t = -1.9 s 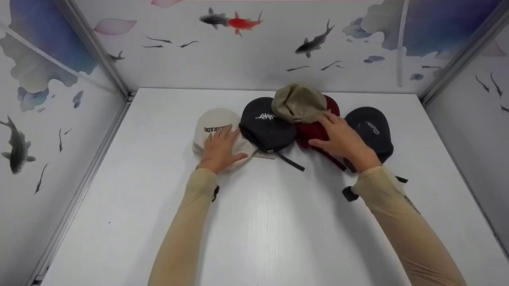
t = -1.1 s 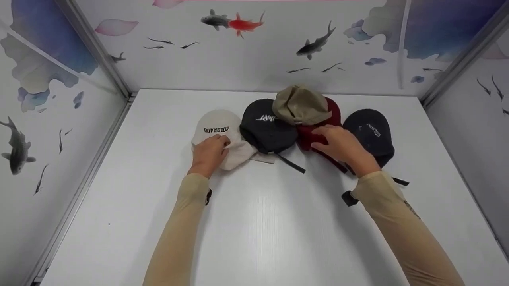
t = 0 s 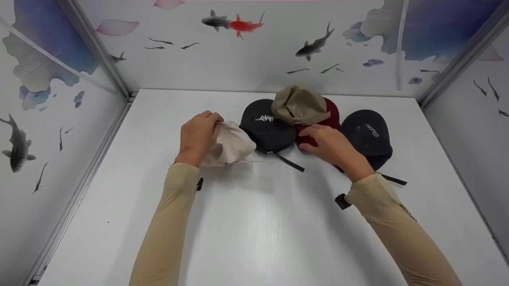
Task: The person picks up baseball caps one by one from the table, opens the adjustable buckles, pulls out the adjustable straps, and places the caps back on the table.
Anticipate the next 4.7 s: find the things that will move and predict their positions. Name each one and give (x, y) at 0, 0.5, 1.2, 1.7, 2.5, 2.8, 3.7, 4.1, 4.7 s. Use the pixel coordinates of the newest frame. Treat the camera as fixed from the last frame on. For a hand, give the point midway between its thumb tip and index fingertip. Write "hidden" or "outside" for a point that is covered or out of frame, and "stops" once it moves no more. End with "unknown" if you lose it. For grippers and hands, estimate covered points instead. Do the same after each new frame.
cream baseball cap with black lettering: (225, 144) (239, 148) (258, 160) (268, 160) (274, 151) (276, 145) stops
left hand: (226, 124) (241, 126) (268, 135) (281, 139) (273, 153) (281, 156) (287, 156) (284, 155) (279, 153)
right hand: (304, 143) (290, 146) (277, 169) (290, 171) (299, 161) (303, 158) (304, 159) (303, 158) (295, 162)

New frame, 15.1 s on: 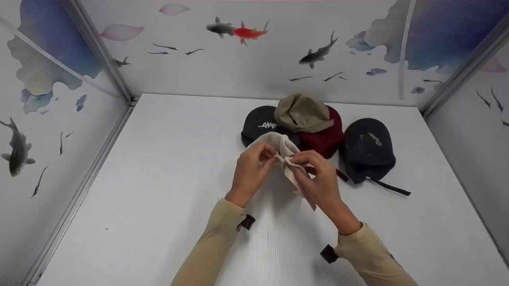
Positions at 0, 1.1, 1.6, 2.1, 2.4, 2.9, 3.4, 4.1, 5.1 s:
left hand: (280, 157) (277, 154) (280, 160) (287, 164) (287, 161) (280, 157) (278, 159) (264, 152) (279, 163)

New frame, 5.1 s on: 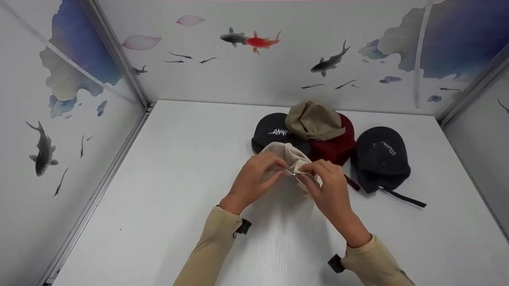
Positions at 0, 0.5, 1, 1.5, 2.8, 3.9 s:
cream baseball cap with black lettering: (286, 164) (285, 165) (285, 166) (283, 166) (281, 178) (276, 187)
left hand: (289, 170) (281, 166) (276, 163) (268, 158) (289, 155) (281, 161)

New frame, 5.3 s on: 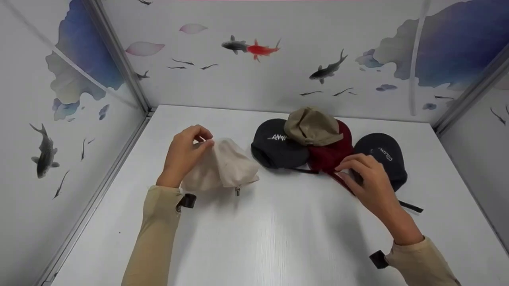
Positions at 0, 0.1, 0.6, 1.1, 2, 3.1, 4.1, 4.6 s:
cream baseball cap with black lettering: (220, 165) (218, 165) (211, 160) (210, 156) (204, 143) stops
dark gray baseball cap with small white lettering: (379, 163) (379, 163) (379, 163) (379, 163) (379, 163) (379, 163) (375, 164) (370, 169)
left hand: (217, 141) (214, 141) (208, 139) (207, 138) (207, 141) (219, 148) (246, 147) (266, 155)
right hand: (340, 173) (344, 172) (355, 171) (363, 169) (373, 172) (376, 172) (375, 173) (378, 162)

